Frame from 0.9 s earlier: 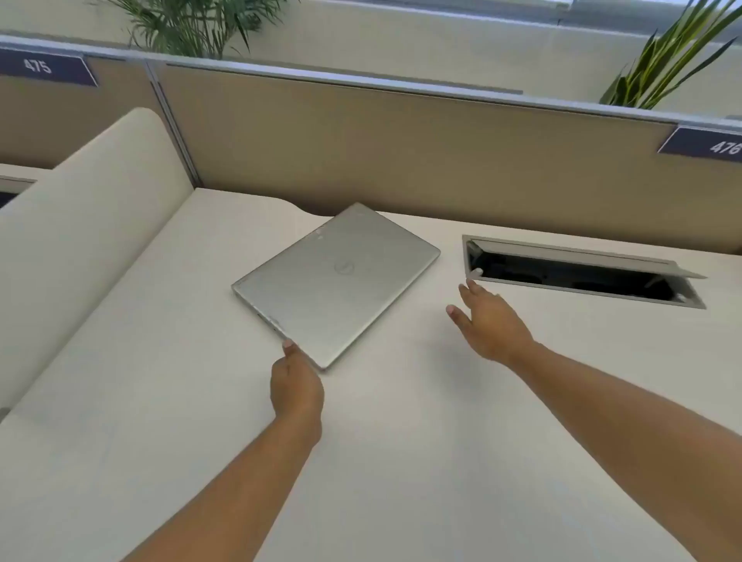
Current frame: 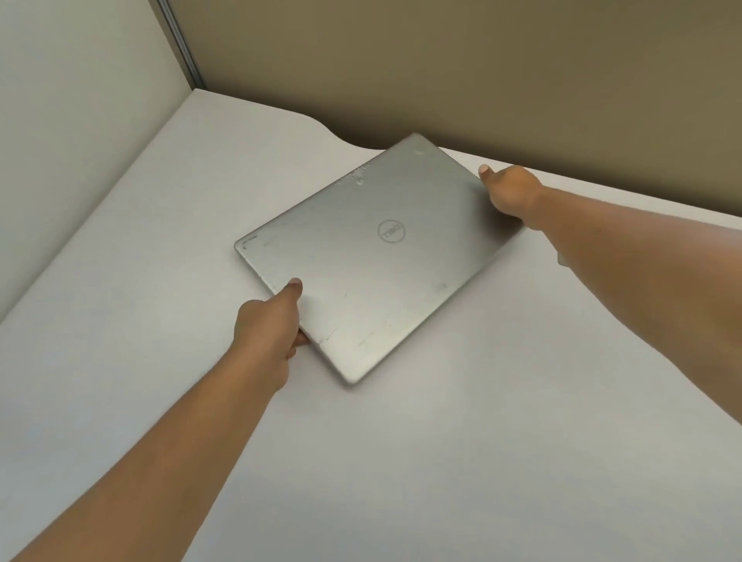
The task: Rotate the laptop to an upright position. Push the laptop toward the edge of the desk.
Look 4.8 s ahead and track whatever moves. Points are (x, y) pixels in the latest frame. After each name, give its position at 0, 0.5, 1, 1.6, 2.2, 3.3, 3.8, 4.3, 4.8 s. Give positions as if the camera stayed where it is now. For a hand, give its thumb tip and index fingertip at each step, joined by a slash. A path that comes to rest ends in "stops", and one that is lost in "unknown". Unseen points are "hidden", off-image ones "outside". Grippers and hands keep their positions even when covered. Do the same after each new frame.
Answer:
silver Dell laptop: (383, 249) (421, 312) outside outside outside outside outside outside outside
left hand: (295, 281)/(300, 304) (330, 368)/(329, 381) outside outside outside outside outside outside/(306, 555) outside/(310, 527)
right hand: (484, 166)/(494, 194) (523, 209)/(539, 244) (671, 408)/(681, 461) (683, 482)/(706, 535) (673, 506)/(690, 518) outside outside outside outside

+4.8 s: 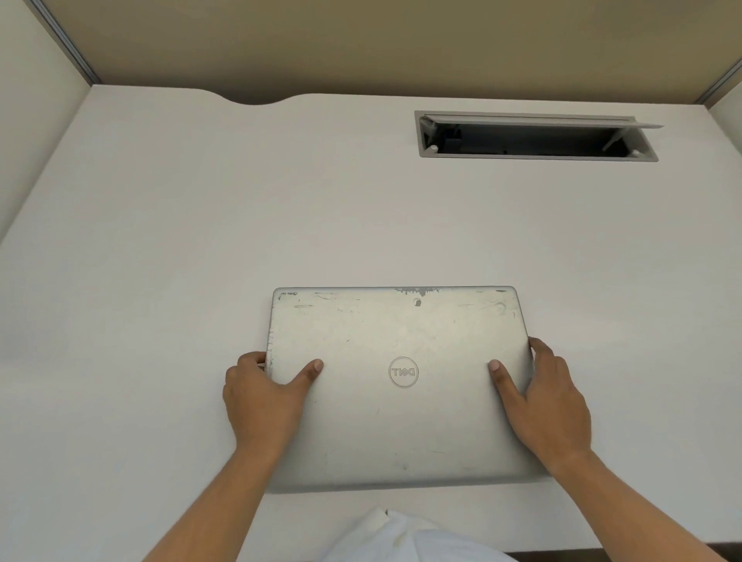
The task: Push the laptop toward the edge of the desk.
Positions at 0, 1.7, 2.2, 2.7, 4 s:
silver Dell laptop: (403, 384) (393, 245) (388, 222) (387, 217) (385, 216)
left hand: (320, 359)/(267, 355) (260, 206)/(260, 224) (271, 194)/(272, 205) (274, 193)/(279, 198) (344, 198)/(337, 175)
right hand: (497, 362)/(533, 343) (516, 208)/(499, 235) (494, 188)/(494, 210) (494, 188)/(491, 211) (426, 196)/(431, 174)

